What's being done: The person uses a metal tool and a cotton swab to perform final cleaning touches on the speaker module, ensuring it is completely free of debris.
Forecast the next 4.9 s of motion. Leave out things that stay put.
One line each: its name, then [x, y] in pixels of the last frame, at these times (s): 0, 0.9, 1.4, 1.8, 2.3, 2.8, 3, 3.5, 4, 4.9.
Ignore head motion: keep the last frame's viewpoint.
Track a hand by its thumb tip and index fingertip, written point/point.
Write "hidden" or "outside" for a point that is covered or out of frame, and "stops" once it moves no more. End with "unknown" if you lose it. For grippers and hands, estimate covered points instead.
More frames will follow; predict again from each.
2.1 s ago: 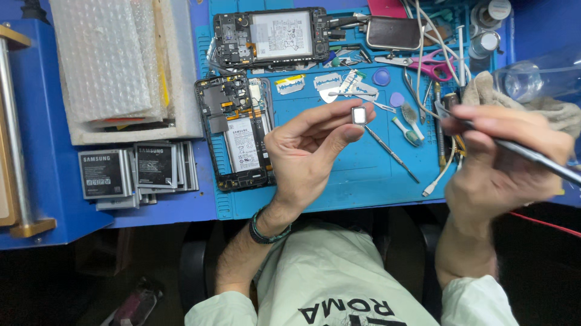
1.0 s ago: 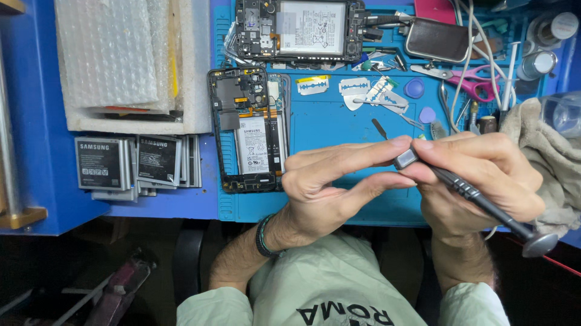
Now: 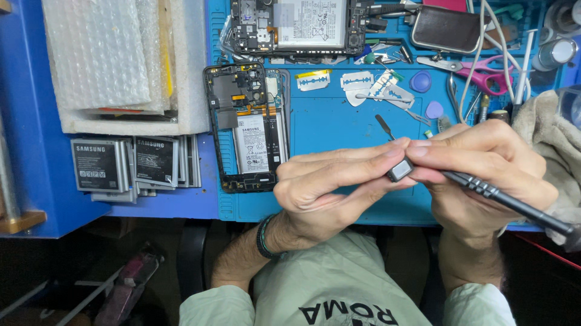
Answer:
small square speaker module: [400, 169] [383, 153] [385, 156] stops
metal precision screwdriver: [495, 194] [479, 197] [478, 198] [476, 197] [477, 198] [479, 204] stops
left hand: [408, 183]/[397, 159] [397, 160]/[377, 144] [395, 164]/[378, 148] stops
right hand: [406, 164]/[419, 149] [439, 156]/[450, 175] [440, 160]/[441, 181] [439, 162]/[447, 184] [435, 162]/[435, 180] [440, 163]/[443, 177] [437, 165]/[442, 180] [432, 164]/[428, 180] [429, 163]/[438, 179] [434, 164]/[432, 185]

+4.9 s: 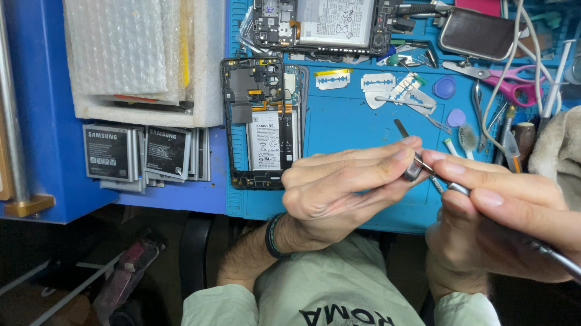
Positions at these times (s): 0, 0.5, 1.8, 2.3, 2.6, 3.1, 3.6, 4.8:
right hand: [463, 177]/[457, 199] [465, 179]/[470, 200] [461, 179]/[456, 188] [461, 182]/[457, 188] [459, 184]/[464, 200] [462, 181]/[472, 201] [458, 182]/[452, 192] [457, 184]/[455, 186]

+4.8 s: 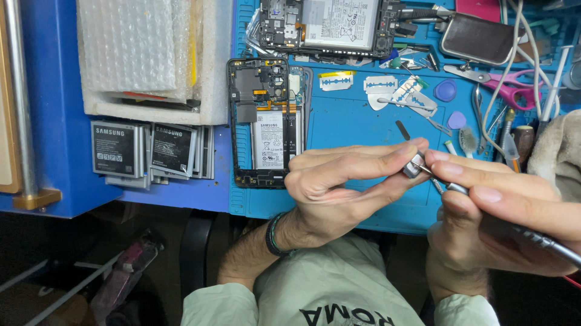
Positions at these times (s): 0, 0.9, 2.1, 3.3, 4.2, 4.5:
small square speaker module: [414, 167] [414, 166] [415, 166] [415, 160] [426, 167] [411, 162]
metal precision screwdriver: [510, 218] [510, 219] [512, 216] [577, 216] outside [520, 213]
left hand: [423, 173]/[413, 159] [425, 176]/[412, 162] [424, 174]/[414, 159] [424, 169]/[416, 145] [420, 173]/[426, 156] [415, 169]/[411, 146]
right hand: [459, 182]/[457, 185] [457, 186]/[456, 193] [463, 188]/[470, 185] [559, 190]/[570, 192] [555, 231]/[577, 229] [490, 185]/[506, 190]

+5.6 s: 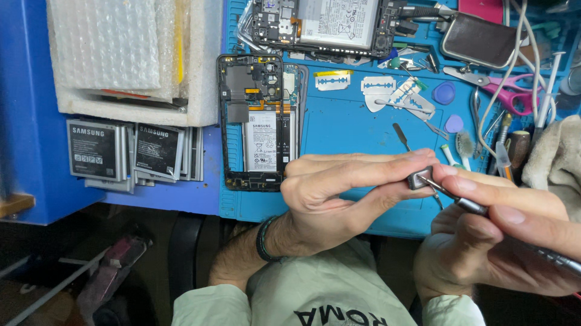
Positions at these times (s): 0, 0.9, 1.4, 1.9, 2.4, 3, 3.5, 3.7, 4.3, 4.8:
right hand: [489, 216]/[477, 204] [480, 209]/[462, 184] [484, 212]/[472, 198] [484, 212]/[475, 205] [491, 213]/[507, 211] [482, 212]/[475, 202] [481, 211]/[488, 206] [483, 210]/[469, 202] stops

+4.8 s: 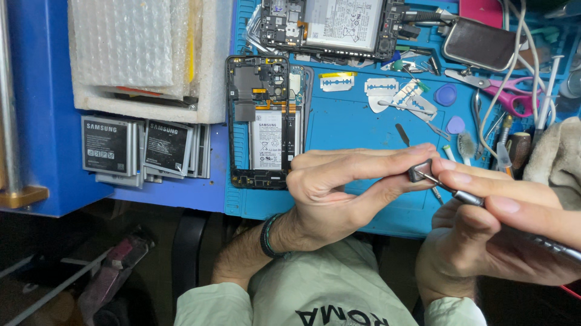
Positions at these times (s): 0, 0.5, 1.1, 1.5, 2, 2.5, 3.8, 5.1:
small square speaker module: [420, 171] [421, 180] [420, 187] [421, 188] [421, 185] [419, 183] [428, 166] [459, 192]
metal precision screwdriver: [517, 225] [541, 221] [538, 229] [540, 229] [540, 224] [542, 232] outside outside
left hand: [423, 179]/[421, 160] [424, 194]/[422, 179] [419, 199]/[420, 182] [423, 204]/[420, 179] [424, 201]/[417, 179] [420, 196]/[419, 177] [420, 171]/[430, 153] [454, 196]/[469, 178]
right hand: [482, 202]/[470, 196] [541, 224]/[551, 208] [536, 236]/[536, 214] [533, 233]/[549, 216] [539, 228]/[538, 214] [542, 242]/[543, 225] outside outside

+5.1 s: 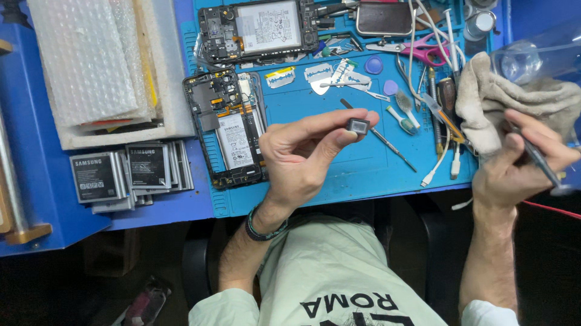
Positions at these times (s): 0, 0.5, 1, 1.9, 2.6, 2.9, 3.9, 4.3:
small square speaker module: [358, 126] [349, 124] [346, 122] [351, 115] [345, 115] [338, 111] stops
metal precision screwdriver: [534, 152] [408, 130] [391, 129] [396, 137] [387, 130] [420, 112] [403, 116] [409, 122]
left hand: [354, 130]/[362, 114] [344, 129]/[349, 111] [339, 124]/[351, 107] [355, 145]/[339, 102] [351, 133]/[340, 100] [345, 127]/[332, 97] [341, 123]/[328, 98] [341, 122]/[330, 101]
right hand: [518, 139]/[530, 135] [367, 144]/[383, 117] [360, 131]/[367, 124] [360, 125]/[384, 116] [352, 122]/[377, 113] [402, 108]/[407, 66] [376, 105]/[405, 105] [377, 108]/[392, 118]

